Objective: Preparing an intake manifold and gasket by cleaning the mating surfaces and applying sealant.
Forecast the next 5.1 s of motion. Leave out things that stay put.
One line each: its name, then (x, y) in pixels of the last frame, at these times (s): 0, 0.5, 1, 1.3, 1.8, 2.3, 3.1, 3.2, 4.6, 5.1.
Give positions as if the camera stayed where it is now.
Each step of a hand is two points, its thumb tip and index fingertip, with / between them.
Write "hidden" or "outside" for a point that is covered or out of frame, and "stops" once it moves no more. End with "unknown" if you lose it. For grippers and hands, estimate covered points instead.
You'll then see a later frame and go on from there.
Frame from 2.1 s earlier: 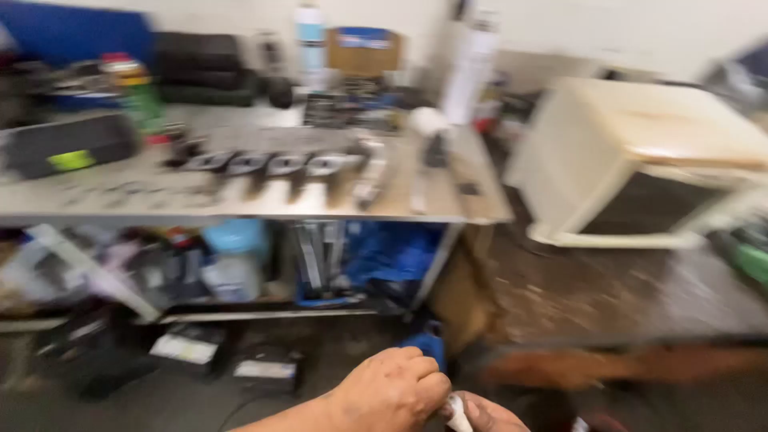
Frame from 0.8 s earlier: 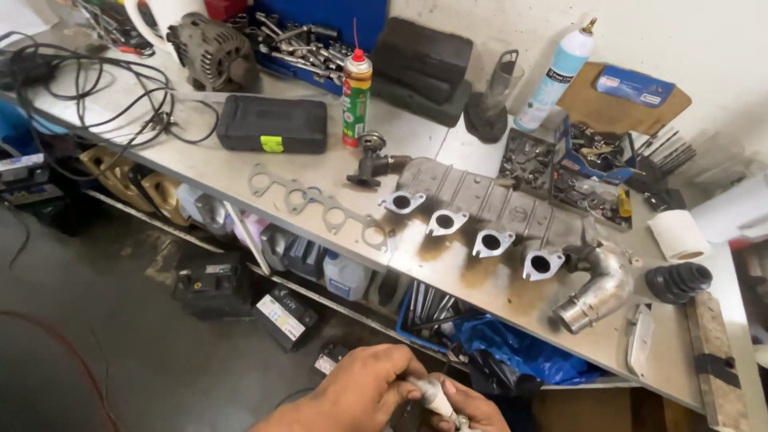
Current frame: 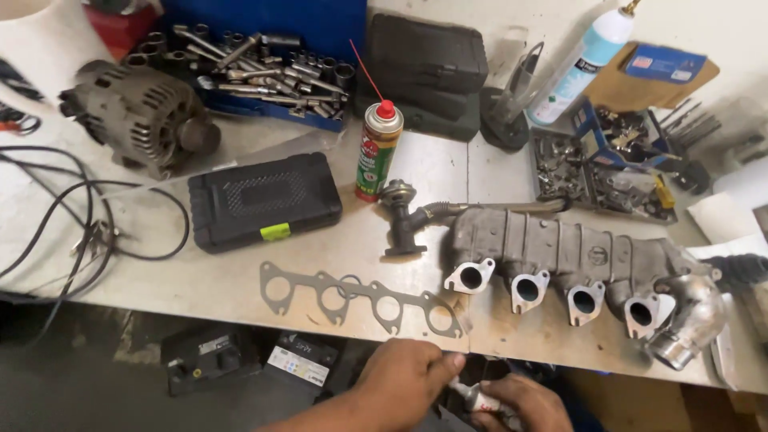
small crumpled sealant tube: (485, 403) (530, 390) (561, 376) (562, 366) (525, 372) (498, 400) (497, 284) (495, 281) (492, 263) (498, 257)
left hand: (458, 360)/(434, 379) (367, 252)/(355, 245) (572, 388)/(553, 383) (576, 384)/(562, 370) (540, 395)/(517, 347) (498, 426)/(492, 374) (500, 363)/(458, 317) (500, 362)/(454, 321) (487, 362)/(447, 317) (486, 363)/(449, 316)
right hand: (485, 410)/(490, 381) (534, 403)/(524, 374) (567, 409)/(548, 376) (610, 376)/(551, 360) (546, 354)/(522, 372) (528, 373)/(510, 427) (487, 292)/(487, 281) (483, 289)/(484, 279) (479, 269)/(501, 266) (484, 264)/(503, 259)

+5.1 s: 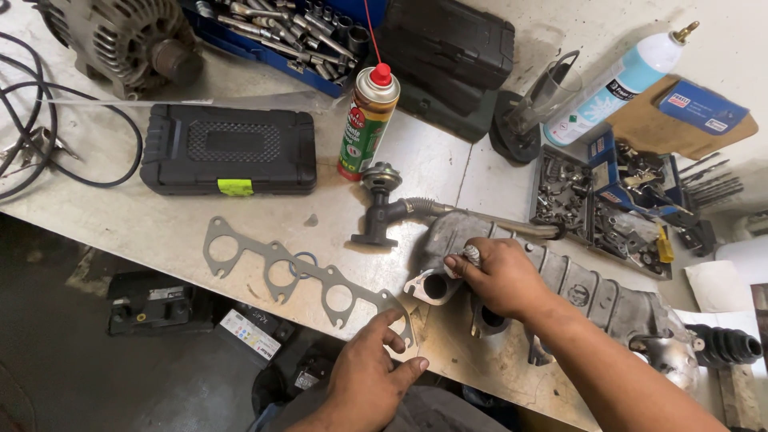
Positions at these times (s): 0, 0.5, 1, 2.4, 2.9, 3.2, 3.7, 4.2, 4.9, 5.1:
small crumpled sealant tube: (464, 257) (475, 261) (481, 273) (455, 275) (474, 286) (557, 308) (516, 330) (508, 316) (515, 299) (517, 298)
left hand: (422, 366)/(397, 308) (424, 368)/(400, 309) (426, 371)/(403, 311) (411, 373)/(391, 315) (414, 372)/(395, 314) (413, 374)/(396, 323) (428, 391)/(423, 342) (419, 385)/(412, 341) (415, 378)/(409, 335) (416, 376)/(408, 336)
right hand: (448, 261)/(469, 261) (458, 264)/(486, 270) (466, 275)/(488, 278) (440, 274)/(464, 284) (458, 290)/(472, 294) (559, 304)/(542, 313) (504, 330)/(527, 340) (499, 315)/(518, 322) (502, 296)/(527, 308) (504, 294)/(529, 304)

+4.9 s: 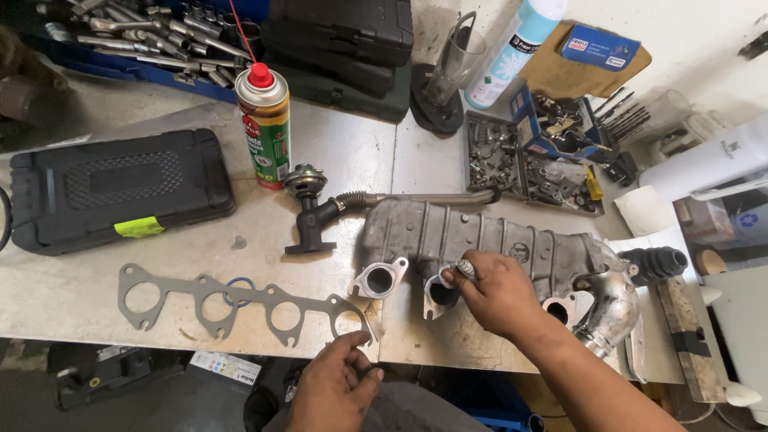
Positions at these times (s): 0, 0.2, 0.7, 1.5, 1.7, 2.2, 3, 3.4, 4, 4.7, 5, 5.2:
small crumpled sealant tube: (458, 272) (461, 270) (475, 270) (473, 300) (461, 299) (559, 295) (516, 300) (516, 289) (537, 288) (532, 320) (521, 316) (517, 310)
right hand: (446, 273)/(472, 278) (447, 271)/(473, 274) (460, 270)/(483, 277) (458, 301)/(475, 300) (447, 300)/(467, 305) (551, 290)/(548, 306) (503, 300)/(519, 309) (504, 288)/(521, 292) (524, 284)/(539, 292) (521, 317)/(538, 330) (508, 315)/(532, 330) (503, 308)/(526, 322)

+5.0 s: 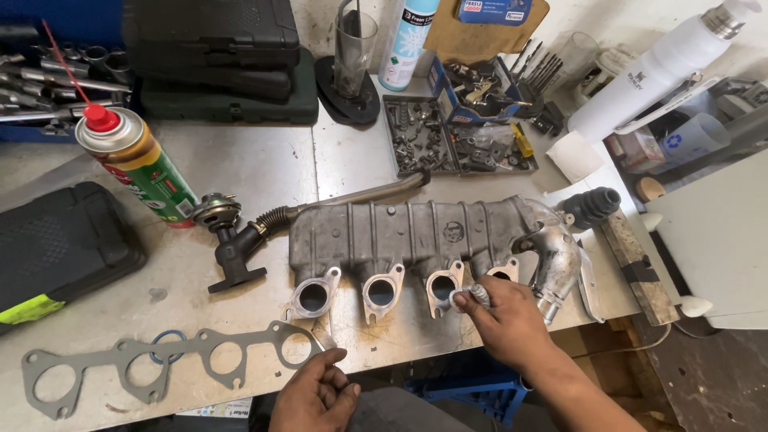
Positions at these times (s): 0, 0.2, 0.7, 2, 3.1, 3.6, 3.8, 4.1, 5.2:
small crumpled sealant tube: (470, 295) (464, 291) (515, 284) (534, 264) (561, 275) (554, 291) (549, 290) (545, 285) (112, 395)
right hand: (457, 298)/(484, 306) (449, 293)/(476, 300) (499, 284)/(510, 287) (522, 260)/(535, 265) (548, 271)/(565, 283) (540, 291)/(560, 302) (537, 288)/(558, 301) (533, 285)/(548, 296) (88, 417)/(135, 404)

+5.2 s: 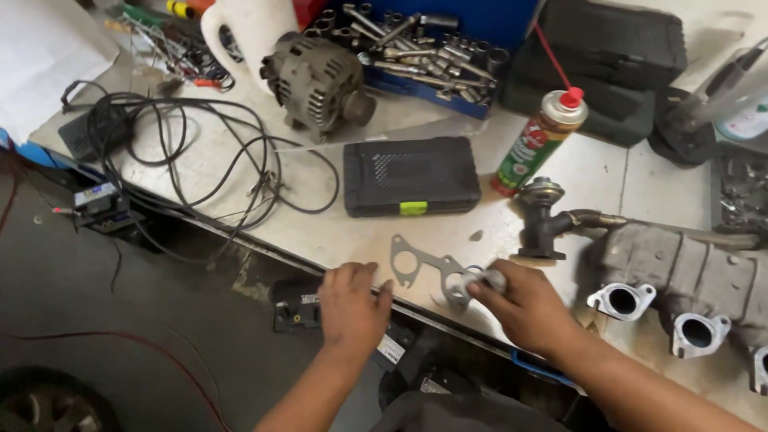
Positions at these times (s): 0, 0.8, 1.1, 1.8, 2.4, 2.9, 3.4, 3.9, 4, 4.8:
small crumpled sealant tube: (481, 281) (424, 249) (438, 239) (595, 372) (431, 265) (445, 253) (756, 407) (646, 410) (634, 388) (602, 366)
gray four-port manifold gasket: (436, 266) (436, 266) (436, 266) (481, 294) (389, 247) (389, 247) (534, 284) (633, 334) (646, 348) outside
left hand: (388, 285)/(374, 265) (400, 304)/(393, 277) (398, 303)/(393, 276) (407, 290)/(397, 242) (402, 305)/(389, 280) (404, 305)/(393, 277) (450, 277)/(459, 271) (463, 286)/(487, 266) (467, 297)/(482, 286) outside
right hand: (468, 286)/(487, 296) (398, 249)/(420, 251) (414, 237)/(427, 246) (616, 365)/(604, 367) (416, 265)/(430, 267) (428, 256)/(441, 258) outside/(742, 408) (675, 427)/(681, 413) (673, 412)/(682, 391) outside/(686, 402)

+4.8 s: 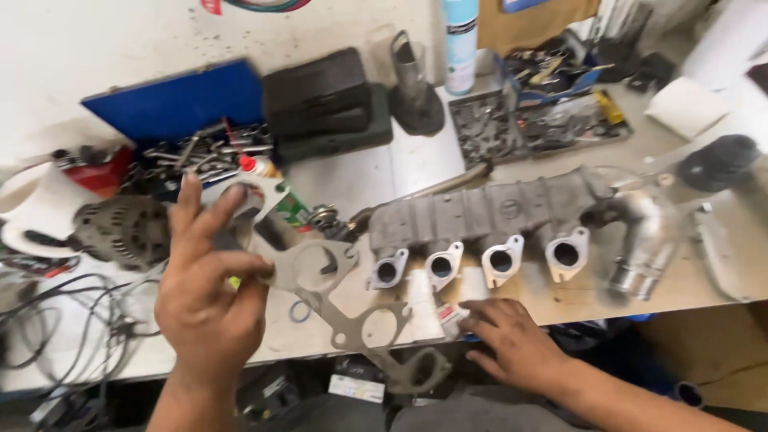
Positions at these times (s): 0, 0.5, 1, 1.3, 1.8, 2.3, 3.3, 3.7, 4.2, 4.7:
small crumpled sealant tube: (452, 318) (467, 338) (467, 338) (467, 338) (467, 338) (467, 338) (467, 338) (499, 349) (404, 413) (294, 419)
gray four-port manifold gasket: (332, 312) (547, 305) (556, 321) (523, 269) (486, 264) (459, 256) (279, 331) (297, 340) (231, 349) (231, 349)
left hand: (260, 260)/(262, 267) (531, 232)/(542, 222) (445, 348)/(493, 342) (404, 318)/(415, 315) (395, 279)/(387, 274) (332, 286)/(334, 285) (201, 358)/(201, 359) (213, 369)/(203, 367) outside (237, 409)/(245, 431)
right hand: (474, 354)/(467, 319) (609, 184)/(565, 177) (684, 253)/(688, 215) (648, 260)/(670, 219) (618, 250)/(620, 241) (621, 242)/(615, 234) (425, 344)/(441, 324) (455, 369)/(484, 337) outside/(369, 392) outside/(265, 400)

